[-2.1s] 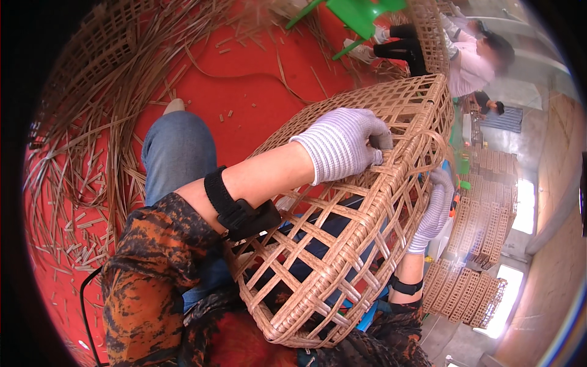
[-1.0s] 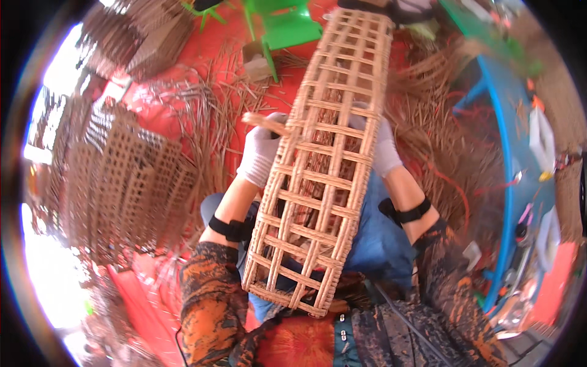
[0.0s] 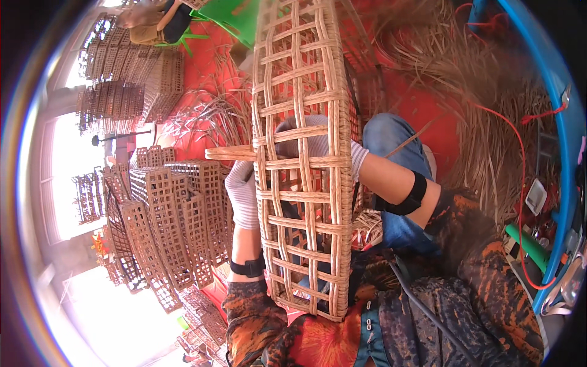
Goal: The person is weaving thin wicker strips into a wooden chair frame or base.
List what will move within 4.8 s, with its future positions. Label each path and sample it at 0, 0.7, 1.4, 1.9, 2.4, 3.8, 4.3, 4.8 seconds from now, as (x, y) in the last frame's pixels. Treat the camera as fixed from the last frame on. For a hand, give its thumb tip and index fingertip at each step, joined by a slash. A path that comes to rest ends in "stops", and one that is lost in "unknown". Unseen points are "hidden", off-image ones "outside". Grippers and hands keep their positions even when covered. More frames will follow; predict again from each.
woven wicker basket frame: (305, 161) (297, 168) (308, 179) (291, 183) (280, 177) (272, 175) (268, 172) (262, 171)
thin wicker strip: (229, 153) (225, 161) (389, 124) (362, 128) (318, 129) (318, 135) (272, 149) (276, 150)
left hand: (262, 164)/(261, 151) (255, 170)/(256, 158) (274, 208)/(257, 167) (278, 267)/(247, 226) (229, 243)/(225, 227) (215, 236)/(219, 228) (215, 238)/(215, 227) (242, 257)/(217, 233)
right hand: (304, 118)/(286, 132) (281, 159)/(268, 151) (426, 120)/(423, 112) (286, 151)/(278, 153) (370, 123)/(364, 115) (466, 112)/(470, 110) (264, 142)/(264, 132) (271, 155)/(272, 145)

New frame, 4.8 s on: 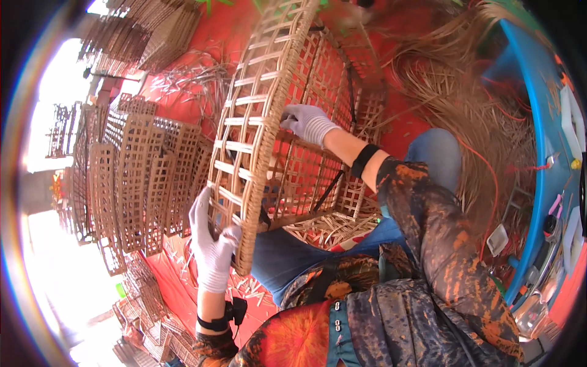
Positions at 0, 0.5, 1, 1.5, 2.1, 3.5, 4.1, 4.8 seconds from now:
woven wicker basket frame: (284, 133) (291, 134) (325, 137) (303, 109) (275, 108) (313, 131) (333, 151) (333, 151)
thin wicker strip: (286, 124) (282, 194) hidden hidden hidden hidden hidden hidden
long thin wicker strip: hidden hidden hidden hidden (364, 137) hidden (459, 106) (554, 105)
left hand: (232, 224)/(207, 189) (218, 204)/(209, 184) (296, 85)/(284, 73) (246, 96)/(235, 90) (219, 122)/(210, 125) (277, 75)/(259, 61) unknown
right hand: (282, 126)/(284, 118) (305, 213)/(300, 209) (310, 210)/(309, 210) (412, 91)/(412, 92) (369, 122)/(371, 126) unknown

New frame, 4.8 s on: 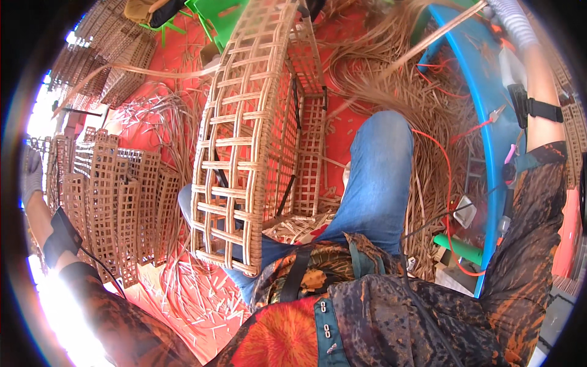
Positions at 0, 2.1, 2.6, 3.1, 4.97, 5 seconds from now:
long thin wicker strip: (436, 37) (414, 46) (402, 47) (391, 56) (252, 19) (250, 27)
left hand: (151, 182)/(156, 179) (117, 52)/(133, 49) (111, 36)/(108, 40) (225, 11)/(251, 2) (83, 96)/(86, 107) (84, 97)/(87, 108)

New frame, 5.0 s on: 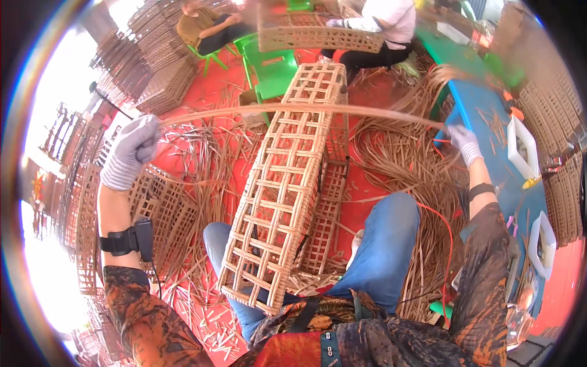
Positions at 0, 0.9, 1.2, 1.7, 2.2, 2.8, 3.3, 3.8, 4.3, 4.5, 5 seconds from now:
woven wicker basket frame: (286, 179) (286, 179) (286, 179) (286, 179) (299, 185) (290, 184) (293, 193) (300, 194) (304, 195) stops
long thin wicker strip: (303, 108) (289, 135) (300, 148) (338, 112) (298, 124) (307, 97) (296, 111) (300, 119) (299, 120) (294, 119) (285, 109)
left hand: (153, 117)/(154, 129) (239, 136)/(240, 135) (262, 154)/(264, 149) (260, 148)/(262, 146) (282, 128)/(274, 119) (277, 98)/(278, 98) (282, 127)/(277, 126) (285, 129)/(279, 130) (283, 128)/(283, 128) (283, 122)/(286, 125) (278, 101)/(282, 109)
right hand: (447, 127)/(446, 128) (394, 106)/(388, 98) (341, 147)/(342, 150) (364, 127)/(359, 130) (322, 126)/(316, 129) (348, 92)/(347, 86) (300, 96)/(302, 103) (308, 111)/(317, 117) (304, 114)/(316, 120) (296, 112)/(308, 114) (286, 110)/(291, 104)

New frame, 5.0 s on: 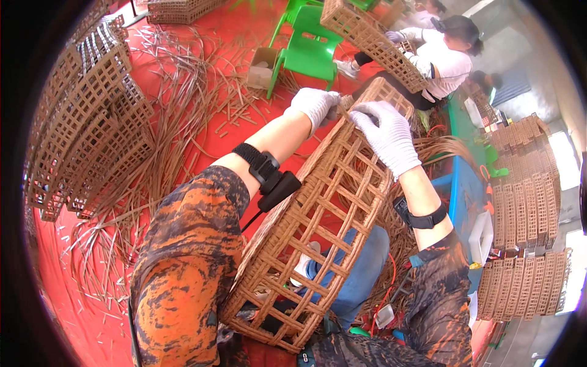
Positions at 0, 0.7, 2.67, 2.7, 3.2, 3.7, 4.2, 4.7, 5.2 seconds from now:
woven wicker basket frame: (321, 211) (323, 224) (343, 215) (343, 215) (341, 214) (333, 208) (331, 210) stops
long thin wicker strip: (347, 111) (395, 112) (382, 118) (382, 118) (378, 117) (371, 115) stops
left hand: (340, 97)/(337, 106) (373, 166)/(355, 140) (379, 115)/(363, 120) (380, 116)/(363, 121) (373, 115)/(370, 117) (375, 113)/(369, 119) (372, 112)/(368, 117) (372, 109)/(368, 115) (358, 114)/(353, 124)
right hand: (356, 117)/(360, 113) (431, 63)/(426, 67) (390, 122)/(387, 118) (390, 123)/(387, 117) (387, 120)/(384, 115) (384, 113)/(369, 107) (379, 112)/(365, 107) (379, 115)/(369, 110) (369, 112)/(360, 105)

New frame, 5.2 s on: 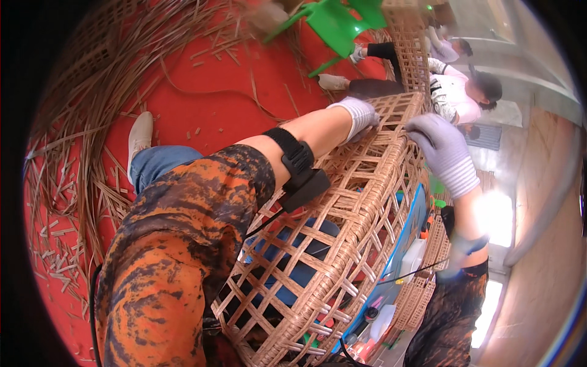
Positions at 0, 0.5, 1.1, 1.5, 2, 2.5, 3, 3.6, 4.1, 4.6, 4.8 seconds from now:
woven wicker basket frame: (339, 225) (335, 225) (339, 229) (340, 231) (335, 232) (337, 210) (335, 203) (334, 187) (321, 166) (291, 148) (302, 151)
long thin wicker strip: (400, 133) (393, 133) (393, 137) (392, 138) (391, 139) hidden hidden (368, 113) (354, 95) (333, 72) (343, 79)
left hand: (383, 120)/(373, 127) (377, 134)/(374, 128) (386, 143)/(385, 137) (384, 146)/(384, 138) (380, 145)/(381, 137) (376, 141)/(379, 135) (378, 135)/(379, 128) (367, 129)/(370, 119) (355, 115)/(355, 111) (333, 95)/(333, 93) (342, 98)/(340, 101)
right hand: (413, 136)/(408, 124) (408, 139)/(406, 133) (404, 138)/(407, 137) (403, 136)/(407, 136) (403, 136)/(406, 136) (391, 141)/(397, 138) (387, 142)/(394, 133) (524, 161)/(553, 174) (493, 223)/(515, 225) (507, 256)/(523, 263) (448, 254)/(463, 247)

